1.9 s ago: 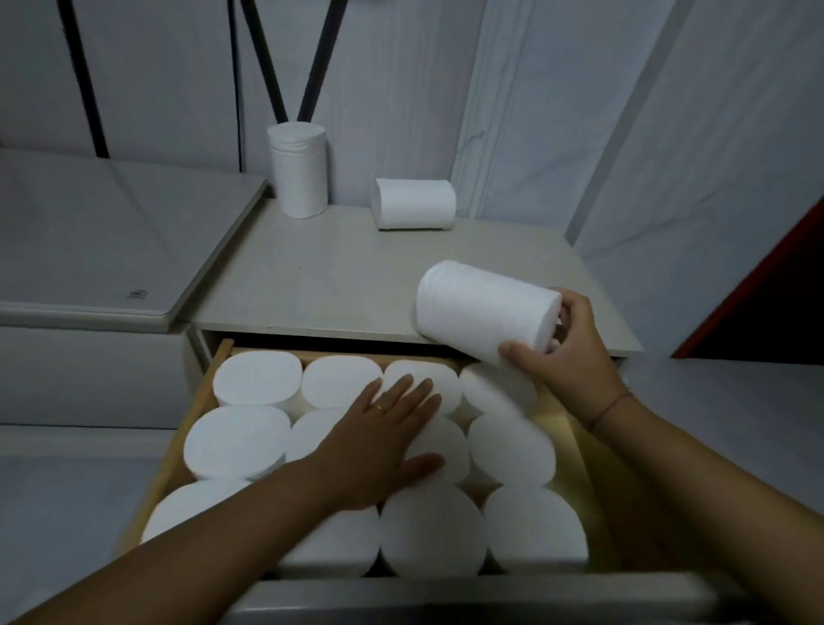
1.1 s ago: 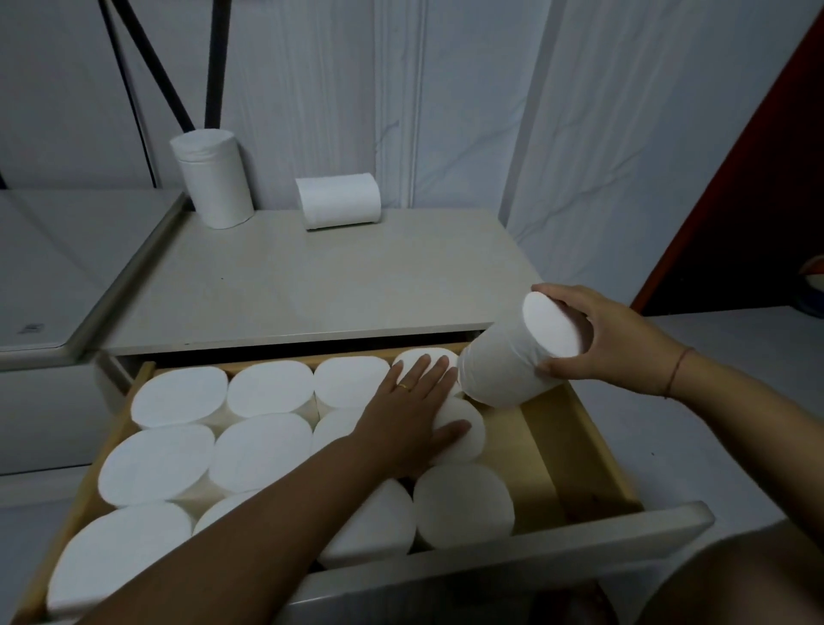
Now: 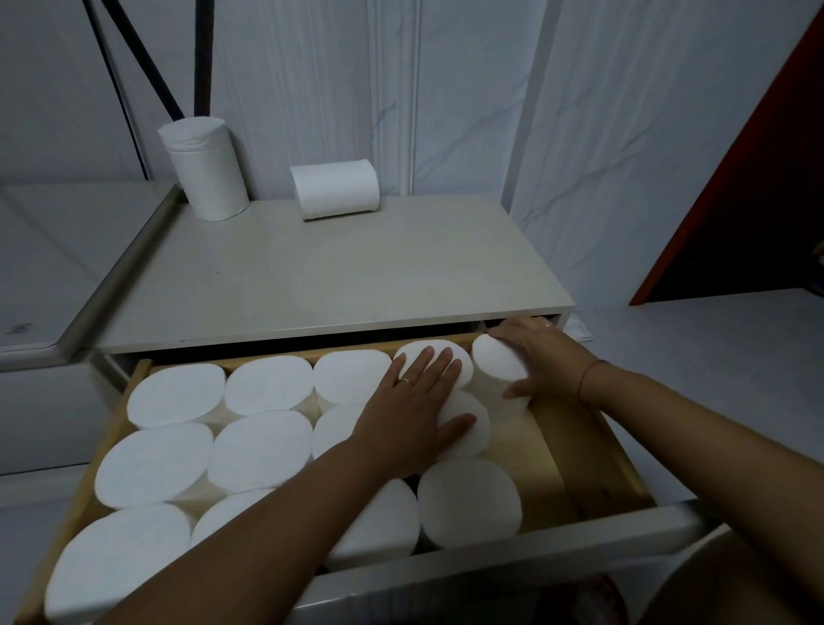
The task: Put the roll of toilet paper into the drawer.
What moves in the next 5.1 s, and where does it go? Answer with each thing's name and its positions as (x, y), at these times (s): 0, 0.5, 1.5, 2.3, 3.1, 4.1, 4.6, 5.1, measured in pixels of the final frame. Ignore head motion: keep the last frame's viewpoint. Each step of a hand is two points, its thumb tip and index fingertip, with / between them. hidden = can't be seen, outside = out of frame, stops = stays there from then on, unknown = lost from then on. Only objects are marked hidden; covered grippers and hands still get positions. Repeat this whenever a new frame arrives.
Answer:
white toilet paper roll: (335, 189) (335, 189) (335, 189) (326, 190) (347, 267) (438, 372) (453, 376) (560, 389)
left hand: (467, 413)/(456, 353) (467, 413)/(456, 355) (320, 318)/(304, 275) (325, 323)/(313, 296) (341, 358)/(319, 302) (386, 434)/(368, 368) (399, 441)/(387, 372) (454, 431)/(444, 367)
right hand: (498, 393)/(486, 329) (516, 394)/(500, 327) (342, 235)/(374, 202) (343, 220)/(341, 161) (374, 308)/(370, 237) (424, 385)/(427, 280) (460, 406)/(440, 311) (562, 421)/(549, 325)

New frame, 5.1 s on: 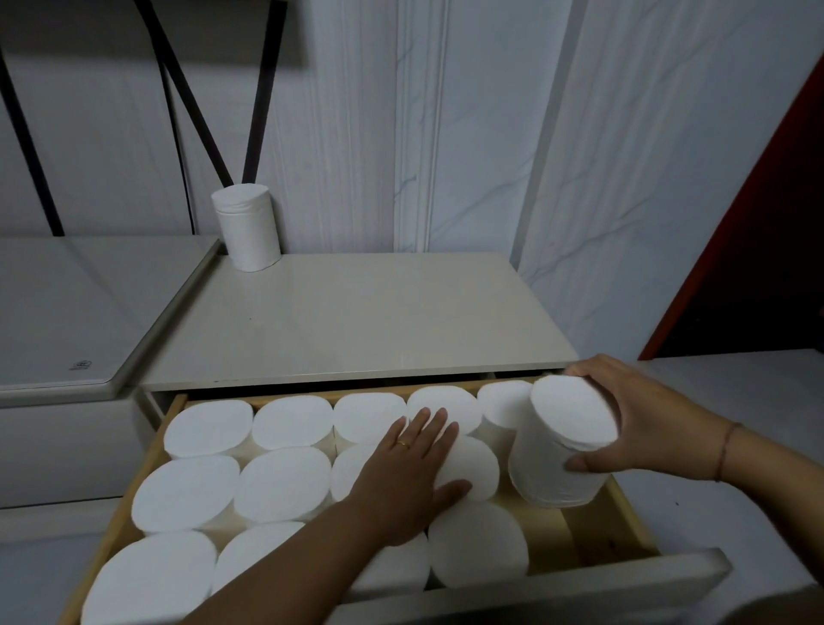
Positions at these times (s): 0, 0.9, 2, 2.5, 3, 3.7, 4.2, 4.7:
white toilet paper roll: (563, 439) (527, 472) (527, 459) stops
white toilet paper roll: (246, 227) (246, 227) (246, 227) (246, 227) (246, 227) (242, 234) (249, 260) (353, 336)
left hand: (465, 479)/(455, 415) (465, 479)/(456, 416) (384, 454)/(380, 392) (271, 392)/(263, 335) (247, 376)/(251, 327) (244, 370)/(246, 328) (255, 386)/(250, 335) (338, 454)/(338, 385)
right hand: (566, 471)/(553, 379) (520, 505)/(518, 423) (403, 395)/(409, 353) (274, 294)/(293, 255) (235, 240)/(251, 193) (223, 223)/(239, 184) (226, 251)/(243, 220) (345, 344)/(347, 277)

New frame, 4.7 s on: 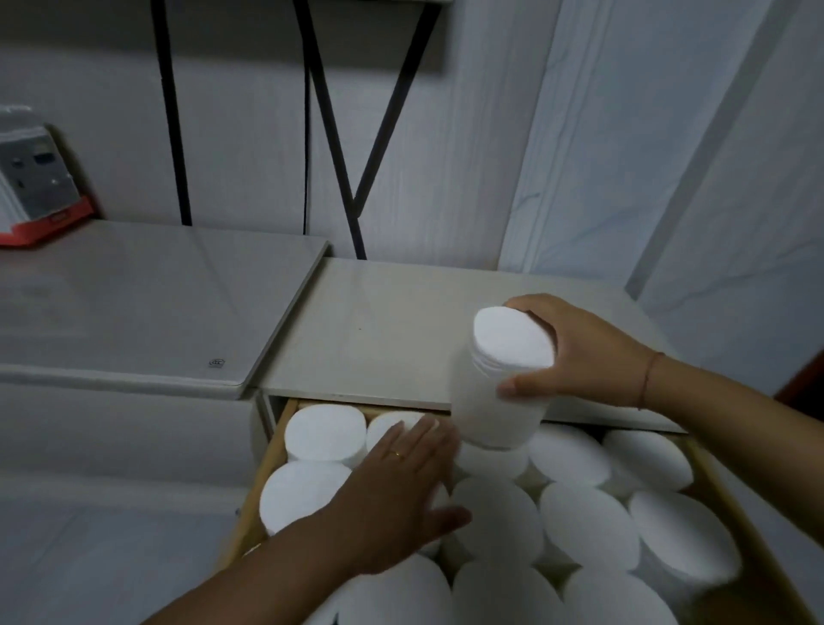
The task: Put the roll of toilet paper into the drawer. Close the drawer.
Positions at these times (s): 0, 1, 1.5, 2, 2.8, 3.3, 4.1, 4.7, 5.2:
white toilet paper roll: (502, 378) outside outside outside outside stops
wooden drawer with white front: (496, 541) (496, 541) (496, 541) (496, 541) (496, 541) (496, 541) (445, 561) (457, 503) (455, 471)
left hand: (469, 506)/(463, 423) (623, 588)/(612, 498) (675, 603)/(666, 524) outside/(681, 540) outside/(676, 544) outside/(582, 525) outside/(555, 571) (525, 543)/(484, 438) (484, 432)/(458, 373)
right hand: (495, 387)/(495, 308) outside/(795, 520) outside/(752, 525) outside/(716, 577) (656, 624)/(646, 509) (575, 596)/(571, 490) outside/(582, 581) (561, 504)/(579, 471) (540, 431)/(552, 384)

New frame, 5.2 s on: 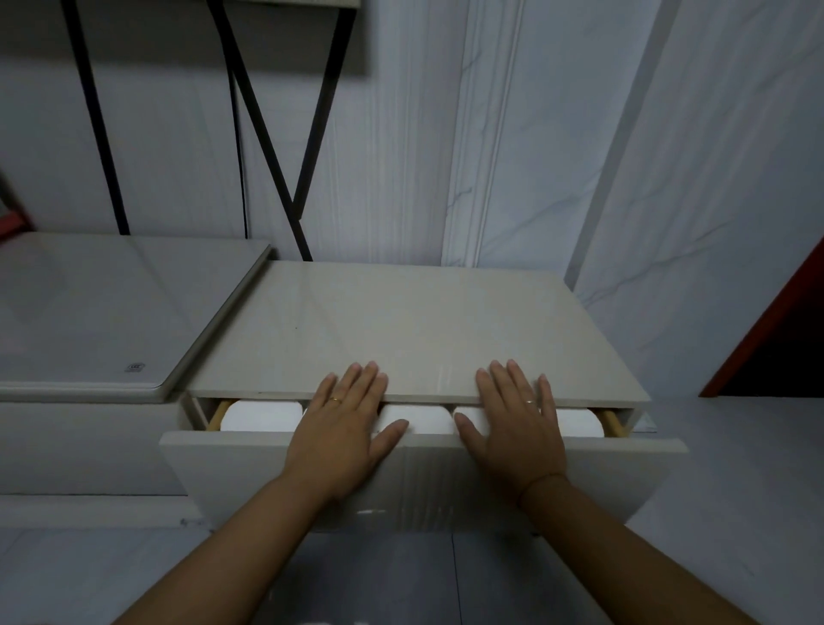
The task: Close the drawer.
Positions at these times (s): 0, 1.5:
wooden drawer with white front: (418, 466) (420, 439)
left hand: (402, 416)/(385, 363) (399, 380)/(383, 358)
right hand: (458, 412)/(478, 369) (464, 382)/(479, 373)

